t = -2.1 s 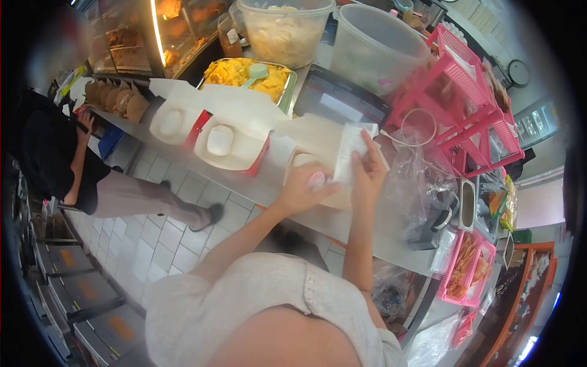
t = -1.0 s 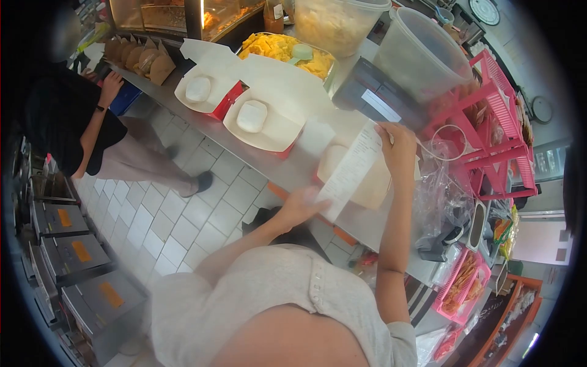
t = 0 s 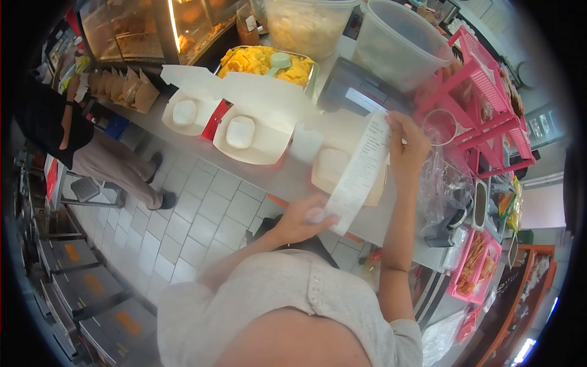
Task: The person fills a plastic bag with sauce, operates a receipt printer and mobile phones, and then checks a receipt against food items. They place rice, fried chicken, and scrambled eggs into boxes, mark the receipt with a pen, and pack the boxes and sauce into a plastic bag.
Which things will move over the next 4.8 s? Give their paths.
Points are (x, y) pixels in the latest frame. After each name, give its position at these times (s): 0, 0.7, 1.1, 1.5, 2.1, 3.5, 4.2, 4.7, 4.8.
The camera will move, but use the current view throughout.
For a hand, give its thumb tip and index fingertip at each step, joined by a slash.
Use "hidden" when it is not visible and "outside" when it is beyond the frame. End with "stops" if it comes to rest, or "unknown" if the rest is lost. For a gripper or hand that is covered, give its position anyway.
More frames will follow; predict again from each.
long white paper receipt: (361, 172) (376, 175) (368, 154) (361, 158) (435, 196) (446, 176) (426, 184) (294, 220) (273, 224)
small pink sauce cup: (315, 215) (344, 158) (339, 126) hidden hidden (432, 173) (409, 184) (272, 237) (252, 242)
left hand: (335, 220)/(332, 210) (370, 171)/(367, 156) (362, 121)/(361, 120) (361, 112)/(358, 110) (433, 168)/(429, 159) (444, 169)/(438, 164) (422, 177)/(415, 171) (283, 222)/(279, 212) (260, 227)/(258, 218)
right hand: (391, 119)/(389, 116) (382, 140)/(378, 135) (368, 180)/(389, 156) (356, 203)/(352, 201) (436, 234)/(427, 248) (497, 199)/(497, 197) (511, 185)/(512, 179) (360, 162)/(356, 152) (335, 158)/(335, 147)

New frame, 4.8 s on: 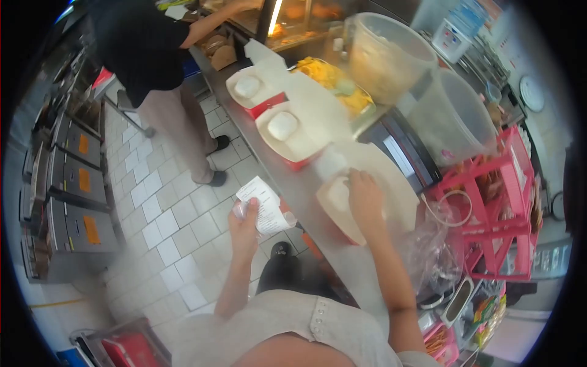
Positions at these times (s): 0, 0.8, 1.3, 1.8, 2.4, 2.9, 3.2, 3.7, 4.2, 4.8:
long white paper receipt: (265, 206) (280, 200) (356, 211) (409, 243) (426, 246) (421, 238) (409, 221) (397, 215) (387, 198) (428, 214)
small pink sauce cup: (239, 209) (263, 196) (327, 165) (401, 185) (422, 199) (414, 183) (397, 170) (379, 162) (370, 149) (402, 171)
left hand: (253, 200)/(256, 193) (271, 189)/(275, 185) (354, 161)/(357, 157) (429, 192)/(431, 173) (441, 214)/(454, 181) (442, 200)/(445, 161) (425, 187)/(427, 152) (408, 181)/(409, 152) (380, 260)/(388, 249) (427, 189)/(431, 174)
right hand: (347, 181)/(351, 173) (289, 217)/(290, 208) (350, 252)/(356, 262) (383, 290)/(388, 272) (387, 303)/(393, 284) (370, 301)/(374, 279) (357, 291)/(360, 268) (337, 301)/(349, 272) (357, 269)/(363, 256) (373, 272)/(407, 259)

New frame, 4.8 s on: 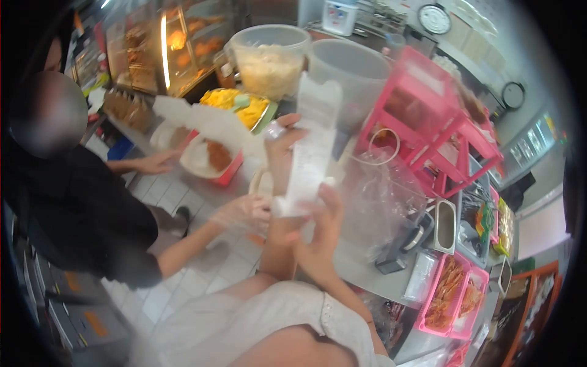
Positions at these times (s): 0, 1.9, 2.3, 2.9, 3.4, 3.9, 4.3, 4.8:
long white paper receipt: (311, 149) (210, 238) (215, 245) (207, 254) (210, 255) (210, 257) (231, 207) (239, 189)
small pink sauce cup: (274, 131) (194, 216) (192, 224) (191, 223) (189, 223) (184, 238) (202, 206) (201, 179)
small bag of green vegetables: hidden hidden hidden (347, 35) (313, 183) stops
left hand: (306, 133)/(303, 120) (187, 216)/(192, 212) (185, 222)/(192, 215) (187, 223)/(186, 219) (201, 228)/(201, 222) (201, 235)/(195, 226) (219, 198)/(216, 187) (222, 165)/(212, 149)
right hand: (287, 221)/(311, 194) (364, 101)/(367, 102) (306, 75)/(311, 77) (346, 26)/(339, 30) (327, 191)/(326, 186) (237, 192)/(236, 179) (246, 235)/(243, 233) (255, 254)/(250, 251)

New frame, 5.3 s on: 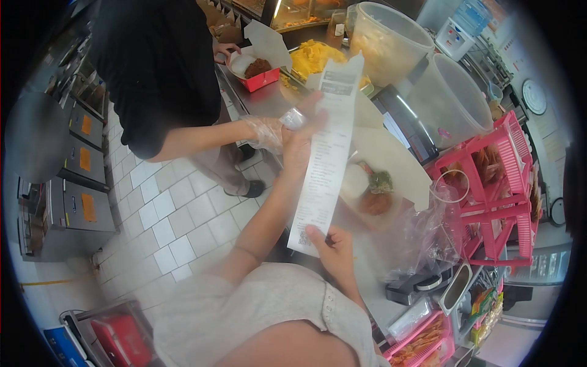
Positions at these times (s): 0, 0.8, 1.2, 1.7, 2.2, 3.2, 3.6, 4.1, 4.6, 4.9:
long white paper receipt: (327, 156) (286, 161) (285, 166) (282, 173) (301, 191) (395, 249) (376, 252) (389, 268) (384, 272) (387, 260)
small pink sauce cup: (293, 119) (247, 126) (244, 136) (244, 143) (258, 181) (349, 236) (364, 245) (377, 250) (377, 260) hidden
clear plastic bag: (424, 239) (424, 239) (424, 239) (424, 239) (424, 239) (424, 239) (436, 258) outside outside outside
left hand: (324, 113)/(317, 94) (274, 117)/(272, 104) (273, 125)/(271, 112) (270, 132)/(268, 119) (290, 175)/(288, 164) (373, 251)/(380, 250) (363, 249)/(365, 248) (380, 266)/(384, 261) (381, 268)/(387, 262) (379, 252)/(393, 248)
right hand: (309, 229)/(303, 224) (285, 242)/(281, 235) (284, 246)/(279, 242) (282, 251)/(278, 247) (283, 263)/(285, 262) (416, 252)/(438, 248) (429, 283)/(440, 280) outside (368, 290)/(382, 285) (373, 283)/(382, 280)

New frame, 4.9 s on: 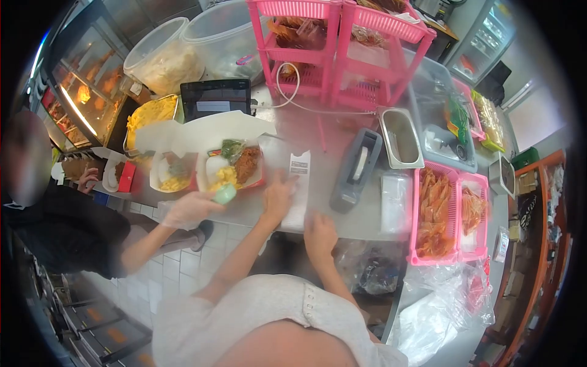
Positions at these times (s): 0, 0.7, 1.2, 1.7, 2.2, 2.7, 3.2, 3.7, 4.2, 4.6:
long white paper receipt: (296, 191) (306, 178) (306, 178) (306, 178) (306, 178) (306, 178) (306, 178) (306, 178) (306, 178) (324, 129)
clear plastic bag: (449, 294) (449, 294) (449, 294) (449, 294) (449, 294) (449, 294) (449, 294) (449, 294) (449, 294) (429, 291)
pink pen: (322, 133) (322, 133) (332, 154) (327, 178) (334, 184) (330, 187) (334, 189) (328, 184) (316, 155) (316, 155)
left hand: (290, 192)/(296, 177) (302, 206)/(295, 177) (305, 206)/(291, 169) (301, 219)/(291, 167) (302, 219)/(291, 166) (302, 217)/(290, 165) (302, 217)/(290, 165) (304, 217)/(291, 164) (314, 206)/(296, 160) (338, 146)/(308, 117)
right hand: (309, 219)/(313, 209) (344, 172)/(347, 165) (320, 159)/(323, 160) (309, 164)/(312, 175) (314, 174)/(318, 187) (314, 172)/(318, 188) (315, 181)/(321, 196) (306, 175)/(314, 185) (324, 174)/(337, 170) (404, 317)/(422, 310)

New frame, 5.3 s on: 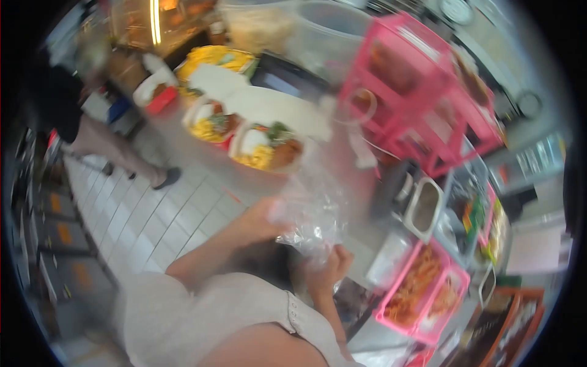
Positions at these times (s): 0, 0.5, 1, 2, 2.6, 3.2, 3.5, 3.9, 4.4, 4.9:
small pink sauce cup: (277, 211) (237, 180) (213, 160) hidden hidden hidden hidden hidden hidden hidden
large white and red takeout box: (269, 146) (269, 146) (269, 146) (274, 173) (266, 172) (270, 182) (270, 181) (273, 181) (276, 185) (269, 179)
clear plastic bag: (314, 209) (231, 270) (372, 164) stops
left hand: (291, 216)/(301, 206) (226, 284)/(223, 263) (221, 159)/(216, 155) (276, 123)/(263, 131) (253, 141)/(261, 134) (245, 166)/(254, 144) (244, 183)/(252, 155) (254, 168)/(258, 156) (258, 169)/(256, 156) (246, 201)/(261, 169)
right hand: (316, 255)/(328, 239) (249, 271)/(240, 258) (424, 196)/(454, 200) (338, 169)/(343, 164) (327, 182)/(330, 159) (314, 192)/(315, 180) (300, 199)/(312, 184) (314, 192)/(316, 183) (312, 188)/(317, 186) (279, 216)/(283, 186)

